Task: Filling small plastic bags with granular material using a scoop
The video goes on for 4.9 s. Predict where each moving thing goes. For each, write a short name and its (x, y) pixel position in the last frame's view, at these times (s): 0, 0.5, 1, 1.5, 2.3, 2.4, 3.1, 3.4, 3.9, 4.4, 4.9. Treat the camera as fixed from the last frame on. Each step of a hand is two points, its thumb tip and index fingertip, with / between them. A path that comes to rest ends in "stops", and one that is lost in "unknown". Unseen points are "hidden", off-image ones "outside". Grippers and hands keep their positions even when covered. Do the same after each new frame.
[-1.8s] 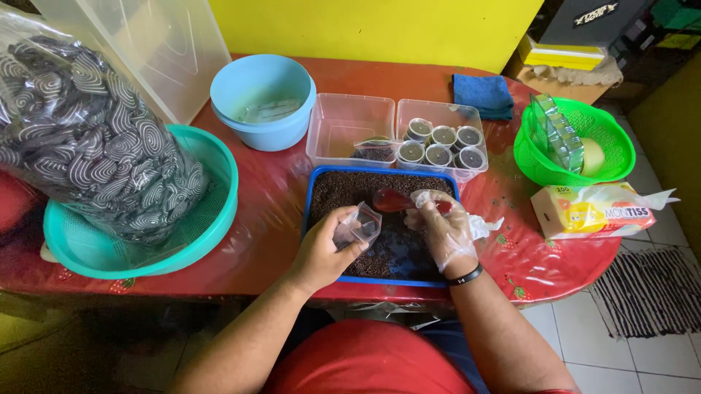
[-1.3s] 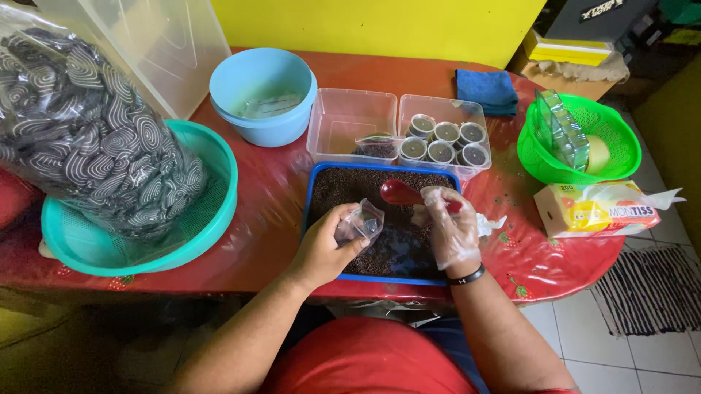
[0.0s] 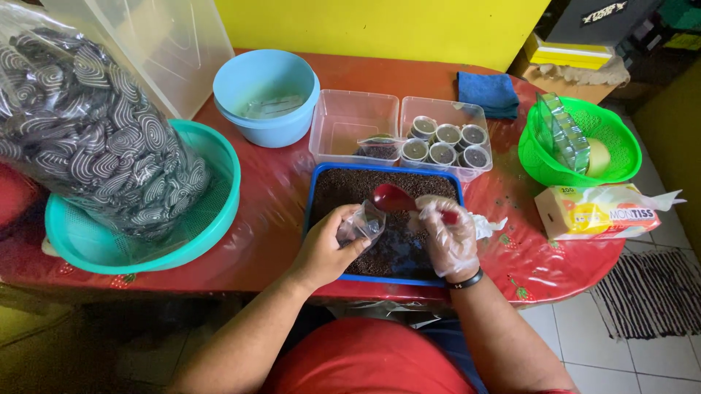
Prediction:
red plastic scoop: (401, 200) (398, 215) (401, 204) (402, 199) (398, 209) (398, 208) (404, 197) (403, 220) (408, 208) (411, 199) (409, 208)
right hand: (428, 211)/(421, 205) (410, 203)/(410, 204) (416, 199)/(413, 198) (429, 209)/(422, 203) (410, 204)/(408, 202) (411, 204)/(408, 201) (433, 204)/(423, 200) (420, 201)/(416, 205) (424, 196)/(423, 198) (433, 203)/(429, 200) (431, 195)/(425, 200)

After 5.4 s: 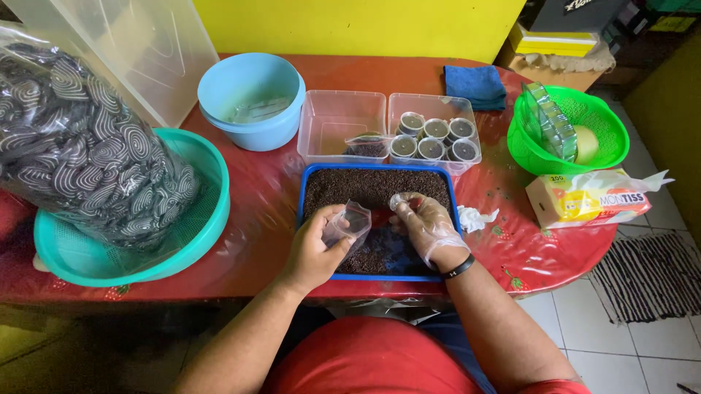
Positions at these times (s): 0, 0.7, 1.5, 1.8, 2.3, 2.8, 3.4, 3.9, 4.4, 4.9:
red plastic scoop: (386, 216) (391, 192) (385, 215) (384, 206) (385, 196) (389, 219) (392, 205) (388, 197) (394, 214) (397, 204)
right hand: (397, 204)/(394, 201) (421, 197)/(414, 195) (397, 202)/(394, 203) (399, 202)/(396, 200) (412, 207)/(406, 199) (401, 202)/(398, 204) (404, 198)/(402, 196) (418, 205)/(409, 204) (410, 196)/(406, 201) (414, 192)/(412, 193)

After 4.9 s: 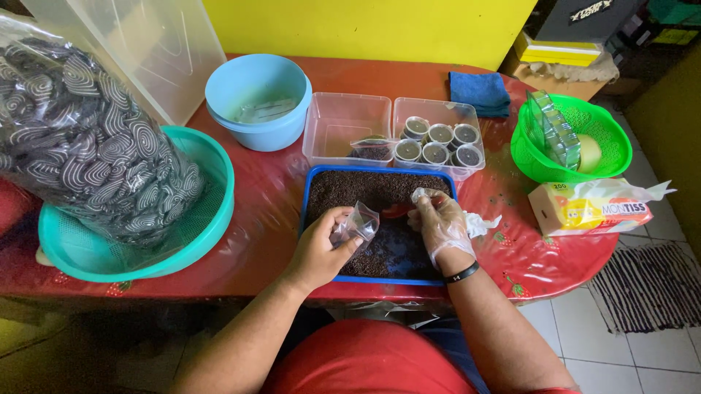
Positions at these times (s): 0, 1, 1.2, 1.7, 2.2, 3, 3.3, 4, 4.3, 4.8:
red plastic scoop: (401, 208) (391, 205) (403, 201) (394, 216) (398, 205) (400, 215) (394, 216) (400, 201) (391, 203) (393, 222)
right hand: (418, 197)/(416, 198) (421, 217)/(413, 214) (432, 196)/(426, 197) (408, 203)/(406, 206) (416, 200)/(412, 198) (419, 200)/(414, 203) (409, 202)/(406, 205) (417, 198)/(414, 196) (424, 217)/(415, 213) (406, 203)/(405, 205)

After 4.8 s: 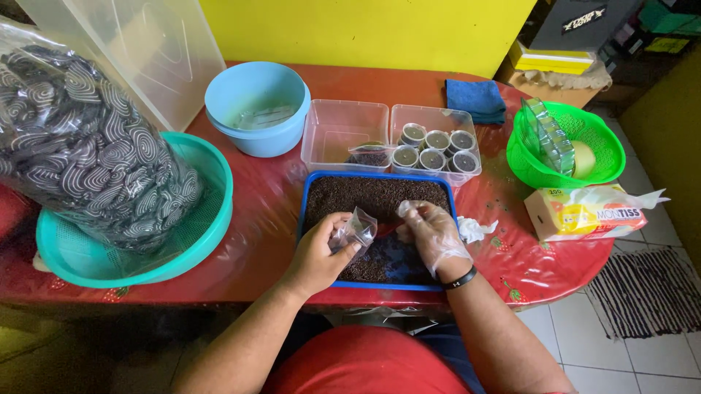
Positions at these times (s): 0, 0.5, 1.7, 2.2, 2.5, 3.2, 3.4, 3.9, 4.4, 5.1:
red plastic scoop: (390, 228) (385, 224) (386, 229) (386, 215) (388, 203) (388, 226) (390, 219) (388, 206) (390, 227) (393, 208)
right hand: (403, 209)/(402, 211) (399, 217)/(395, 214) (397, 213)/(396, 216) (400, 212)/(396, 209) (419, 213)/(413, 209) (401, 212)/(397, 213) (403, 208)/(401, 209) (420, 218)/(414, 213) (400, 211)/(399, 213) (411, 209)/(406, 205)

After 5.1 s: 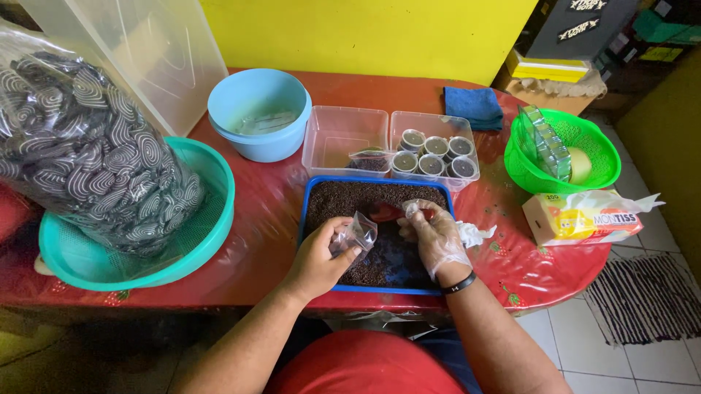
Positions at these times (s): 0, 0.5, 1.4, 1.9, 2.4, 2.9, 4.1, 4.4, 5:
red plastic scoop: (393, 212) (396, 213) (391, 215) (394, 217) (390, 224) (390, 209) (396, 216) (392, 208) (388, 230)
right hand: (411, 213)/(406, 210) (423, 209)/(416, 208) (412, 210)/(405, 210) (418, 210)/(409, 210) (400, 216)/(398, 217) (420, 223)/(413, 221) (412, 212)/(408, 209) (424, 219)/(417, 216) (397, 219)/(396, 220)

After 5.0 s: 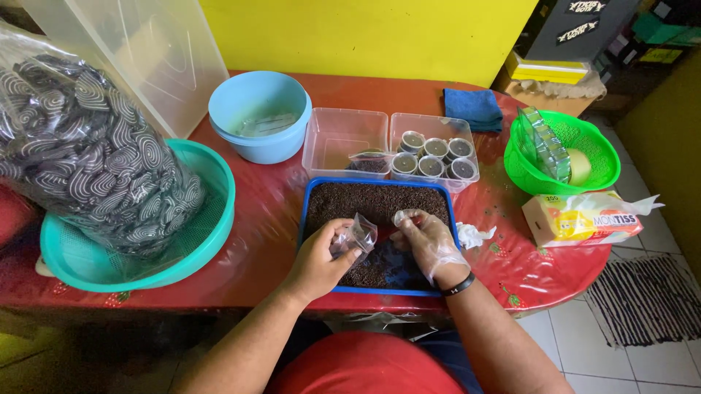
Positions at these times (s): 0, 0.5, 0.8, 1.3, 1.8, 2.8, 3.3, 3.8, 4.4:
red plastic scoop: (388, 231) (387, 219) (388, 211) (390, 232) (391, 216) (389, 226) (398, 209) (392, 229) (391, 220)
right hand: (397, 219)/(396, 221) (402, 219)/(399, 216) (420, 219)/(415, 219) (402, 219)/(402, 221) (409, 213)/(406, 212) (403, 218)/(401, 218) (421, 213)/(416, 210) (408, 219)/(405, 217) (405, 215)/(402, 214)

